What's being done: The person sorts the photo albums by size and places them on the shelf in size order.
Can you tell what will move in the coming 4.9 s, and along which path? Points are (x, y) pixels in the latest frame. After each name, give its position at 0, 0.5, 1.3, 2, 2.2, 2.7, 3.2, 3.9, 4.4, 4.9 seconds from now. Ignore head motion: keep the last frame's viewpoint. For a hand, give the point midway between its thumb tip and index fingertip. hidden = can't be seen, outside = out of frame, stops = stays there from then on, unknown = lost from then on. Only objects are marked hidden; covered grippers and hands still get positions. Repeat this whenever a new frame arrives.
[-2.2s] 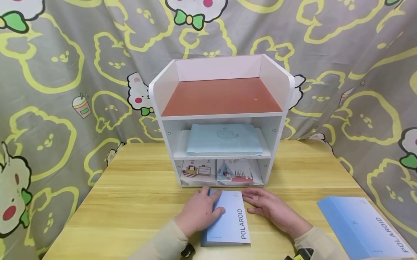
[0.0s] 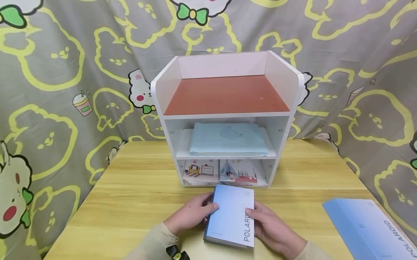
blue Polaroid photo album: (231, 216) (233, 208) (225, 157) (199, 127) (194, 121) (189, 116) (191, 105) (192, 100) (193, 98) (194, 96)
left hand: (218, 200) (218, 197) (200, 158) (169, 133) (163, 128) (155, 125) (157, 127) (165, 135) (172, 134) (178, 136)
right hand: (244, 206) (247, 201) (247, 153) (225, 121) (225, 121) (217, 147) (213, 134) (209, 136) (208, 133) (209, 131)

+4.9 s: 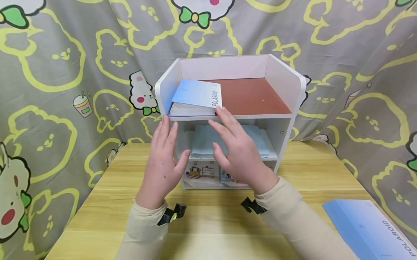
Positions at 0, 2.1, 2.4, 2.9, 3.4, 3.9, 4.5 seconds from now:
blue Polaroid photo album: (368, 230) hidden (344, 225) (302, 222) (259, 224) (238, 221) (240, 220)
left hand: (182, 137) (222, 213) (222, 219) (222, 216) (222, 217) (221, 211) (219, 213)

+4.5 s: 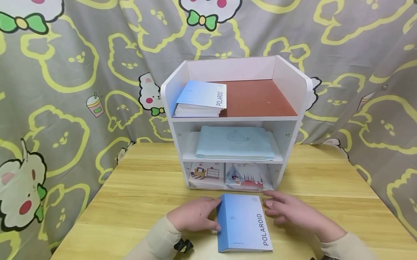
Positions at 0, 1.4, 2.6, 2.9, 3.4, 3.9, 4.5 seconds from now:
blue Polaroid photo album: (244, 222) (241, 223) (260, 178) (269, 158) (268, 129) (271, 118) (265, 108)
left hand: (223, 215) (221, 218) (229, 183) (238, 173) (241, 141) (248, 131) (248, 136)
right hand: (265, 199) (258, 207) (283, 172) (296, 154) (298, 130) (309, 160) (260, 156)

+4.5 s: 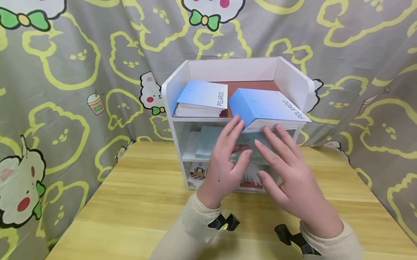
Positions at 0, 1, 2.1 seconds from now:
left hand: (249, 136) (256, 155) unknown
right hand: (261, 157) (277, 147) unknown

